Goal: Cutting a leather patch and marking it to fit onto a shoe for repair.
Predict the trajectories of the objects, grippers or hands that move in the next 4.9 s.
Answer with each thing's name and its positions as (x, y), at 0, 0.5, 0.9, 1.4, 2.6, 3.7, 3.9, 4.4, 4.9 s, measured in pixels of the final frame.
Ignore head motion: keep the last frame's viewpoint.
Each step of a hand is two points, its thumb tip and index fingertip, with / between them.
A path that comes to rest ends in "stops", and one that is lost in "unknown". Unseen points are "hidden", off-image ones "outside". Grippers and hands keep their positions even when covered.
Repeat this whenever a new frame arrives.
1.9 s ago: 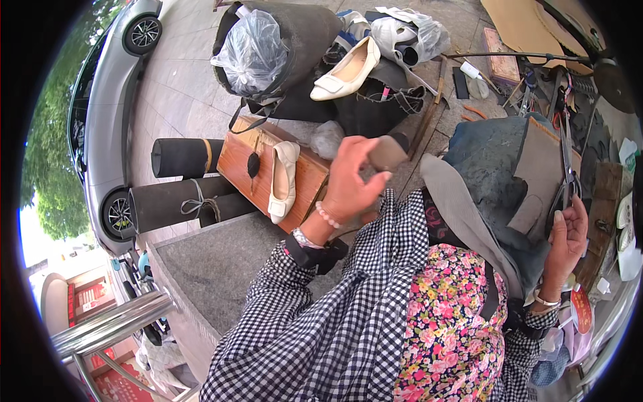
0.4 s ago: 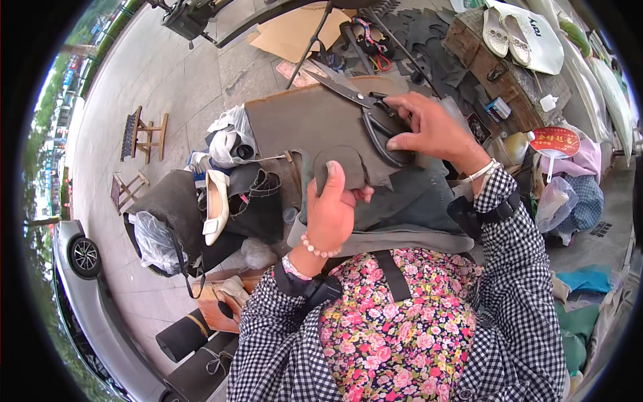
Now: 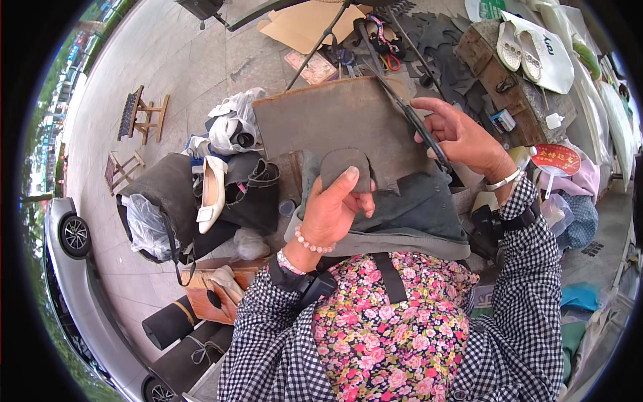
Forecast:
large black-handled scissors: (410, 114) (438, 114) (459, 205) (405, 228) (401, 230) (355, 210) (353, 209) (351, 213) (358, 215)
small rounded leather patch: (346, 171) (342, 111) (331, 207) (312, 220) (310, 216) (308, 213) (311, 215) (316, 226) (313, 224)
large gray-brown leather sheet: (337, 123) (343, 77) (320, 148) (324, 169) (323, 165) (320, 158) (318, 159) (322, 166) (320, 169)
left hand: (350, 168)/(364, 170) (354, 111)/(359, 104) (332, 204)/(347, 189) (303, 214)/(324, 208) (302, 210)/(326, 205) (305, 209)/(311, 221) (312, 212)/(313, 233) (323, 225)/(320, 244) (313, 221)/(322, 229)
right hand: (430, 157)/(414, 109) (439, 150)/(436, 121) (491, 225)/(443, 205) (426, 235)/(403, 234) (419, 221)/(398, 240) (375, 184)/(349, 220) (375, 180)/(350, 222) (354, 211)/(358, 233) (355, 235)/(350, 230)

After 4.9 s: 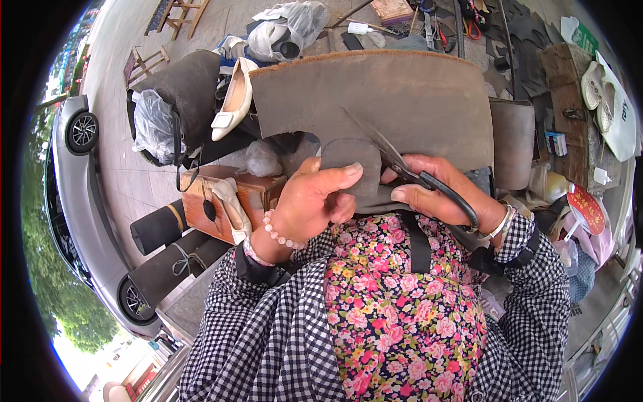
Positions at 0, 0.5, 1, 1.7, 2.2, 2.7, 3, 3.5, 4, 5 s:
large black-handled scissors: (404, 173) (403, 163) (402, 168) (398, 165) (408, 169) (406, 168) (407, 164) (408, 163) (406, 157) (408, 150)
small rounded leather patch: (352, 166) (353, 162) (357, 173) (357, 174) (353, 177) (362, 178) (360, 175) (364, 172) stops
large gray-brown leather sheet: (374, 106) (369, 100) (365, 106) (360, 106) (356, 108) (358, 101) (358, 100) (359, 97) stops
left hand: (354, 163)/(360, 175) (360, 156)/(374, 151) (366, 172)/(379, 167) (364, 172)/(378, 175) (358, 173)/(373, 181) (368, 179)/(380, 173) (367, 176)/(379, 176) (369, 178)/(383, 173) (372, 175)/(385, 180) (368, 174)/(383, 174)
right hand: (395, 194)/(388, 185) (424, 161)/(395, 183) (406, 186)/(397, 187) (395, 163)/(394, 187) (400, 190)/(402, 188) (397, 192)/(405, 184) (392, 184)/(408, 183) (401, 197)/(405, 178) (390, 184)/(407, 176) (397, 186)/(408, 161)

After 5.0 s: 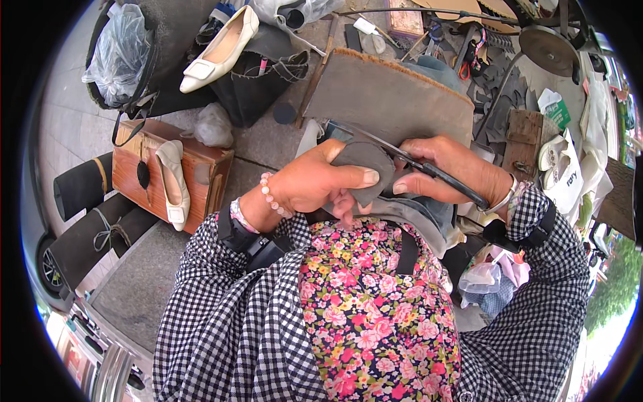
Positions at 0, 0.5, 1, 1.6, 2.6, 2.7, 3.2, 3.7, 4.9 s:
large black-handled scissors: (413, 163) (406, 159) (408, 153) (419, 162) (405, 152) (407, 152) (416, 154) (413, 155) (430, 212)
small rounded leather patch: (364, 169) (357, 161) (362, 152) (368, 164) (356, 161) (355, 158) (358, 156) (353, 157) (352, 147)
large gray-brown leather sheet: (390, 98) (388, 87) (391, 83) (408, 87) (402, 84) (403, 82) (431, 93) (429, 102) (479, 140)
left hand: (375, 175)/(379, 178) (368, 166)/(376, 164) (366, 149)/(377, 149) (380, 163)/(387, 163) (364, 154)/(380, 149) (359, 147)/(376, 143) (374, 155)/(381, 155) (366, 149)/(373, 151) (368, 155)/(381, 137)
right hand: (399, 193)/(404, 172) (385, 187)/(400, 172) (387, 180)/(402, 167) (404, 201)/(412, 171) (391, 176)/(403, 170) (393, 179)/(402, 170) (397, 194)/(406, 166) (391, 172)/(407, 163) (410, 235)/(448, 180)

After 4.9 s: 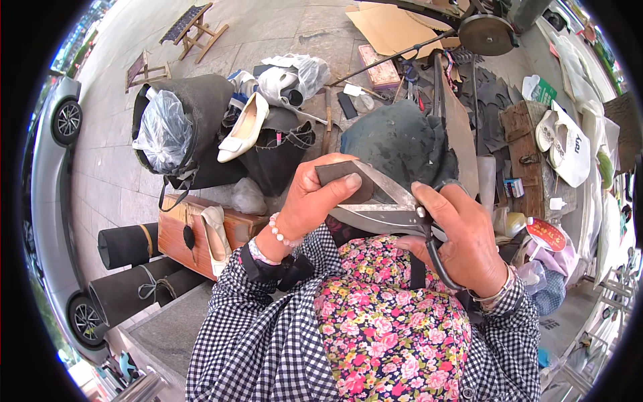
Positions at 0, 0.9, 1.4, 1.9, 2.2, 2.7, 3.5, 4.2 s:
large black-handled scissors: (418, 215) (368, 190) (373, 187) (368, 183) (399, 148) (443, 145) (458, 160) (441, 177)
small rounded leather patch: (345, 181) (320, 185) (326, 183) (327, 184) (339, 154) (396, 124) (430, 162) (402, 151)
left hand: (357, 184)/(365, 169) (334, 202)/(341, 181) (337, 198)/(344, 181) (337, 184)/(344, 174) (335, 138)/(352, 141) (360, 87)/(409, 104) (430, 167)/(431, 144) (404, 148)/(410, 131)
right hand: (409, 241)/(423, 183) (365, 231)/(370, 163) (366, 221)/(375, 177) (365, 205)/(371, 177) (388, 159)/(383, 156) (455, 146)/(424, 152) (440, 173)/(443, 138) (438, 192)/(423, 170)

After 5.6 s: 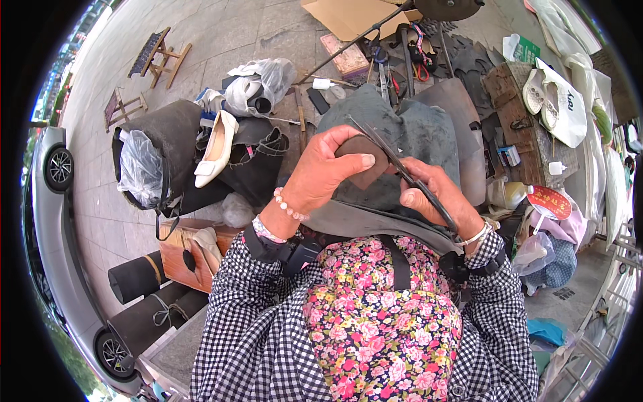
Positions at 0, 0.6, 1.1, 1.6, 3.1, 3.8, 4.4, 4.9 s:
small rounded leather patch: (362, 161) (358, 151) (364, 155) (359, 158) (354, 165) (352, 165) (347, 168) (351, 141)
left hand: (370, 161)/(372, 143) (366, 150)/(359, 132) (371, 150)/(361, 130) (371, 157)/(367, 137) (366, 168)/(365, 146) (363, 164)/(361, 146) (358, 162)/(357, 147) (342, 137)/(340, 127)
right hand: (400, 196)/(391, 177) (403, 195)/(391, 176) (393, 189)/(389, 170) (398, 196)/(387, 173) (397, 202)/(393, 180) (392, 200)/(392, 185) (388, 201)/(389, 179) (396, 173)/(379, 160)

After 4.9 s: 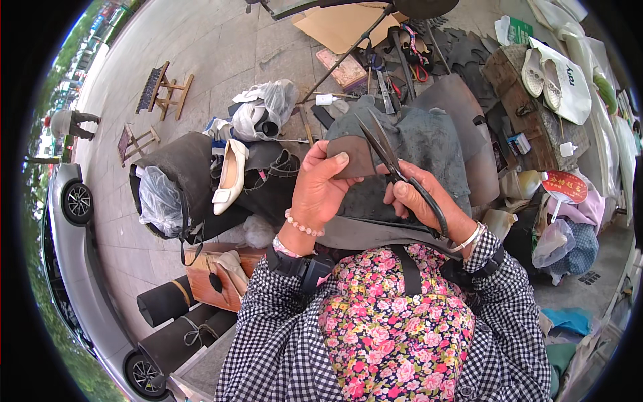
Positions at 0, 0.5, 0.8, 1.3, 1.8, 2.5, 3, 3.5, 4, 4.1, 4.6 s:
large black-handled scissors: (396, 173) (392, 182) (391, 183) (400, 176) (423, 161) (432, 162) (460, 157) (448, 153) (443, 155) (442, 155) (457, 186)
small rounded leather patch: (351, 157) (351, 170) (350, 173) (360, 175) (257, 269) (262, 269) (265, 269) (259, 292) (265, 285) (265, 284) (251, 285)
left hand: (341, 155)/(338, 145) (355, 165)/(344, 154) (357, 168)/(343, 156) (361, 174)/(348, 164) (250, 266)/(248, 263) (264, 267)/(255, 266) (262, 270)/(258, 267) (255, 292)/(253, 287) (258, 285)/(251, 283) (259, 285)/(252, 283) (253, 287)/(250, 287)
right hand: (394, 183)/(380, 171) (391, 199)/(375, 180) (389, 201)/(378, 182) (397, 191)/(393, 174) (439, 157)/(418, 153) (446, 170)/(422, 155) (480, 152)/(442, 149) (466, 151)/(433, 148) (461, 151)/(430, 149) (461, 152)/(432, 149) (457, 214)/(445, 162)

